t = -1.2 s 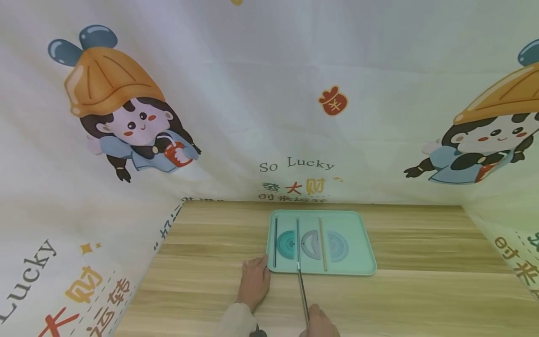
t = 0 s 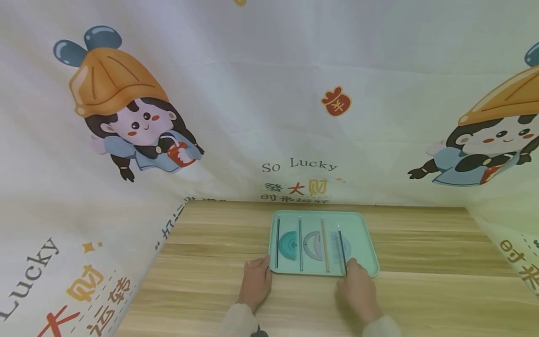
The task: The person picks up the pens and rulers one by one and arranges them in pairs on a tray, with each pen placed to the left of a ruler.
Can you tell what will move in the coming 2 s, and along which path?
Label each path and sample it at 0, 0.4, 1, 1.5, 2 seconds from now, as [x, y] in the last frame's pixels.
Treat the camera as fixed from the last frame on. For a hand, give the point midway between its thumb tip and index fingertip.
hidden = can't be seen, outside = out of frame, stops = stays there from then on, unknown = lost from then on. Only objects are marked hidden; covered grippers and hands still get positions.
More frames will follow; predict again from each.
dark green pencil: [343, 253] [350, 244] [355, 244] [355, 246] hidden
right hand: [336, 268] [341, 255] [345, 250] [345, 251] unknown

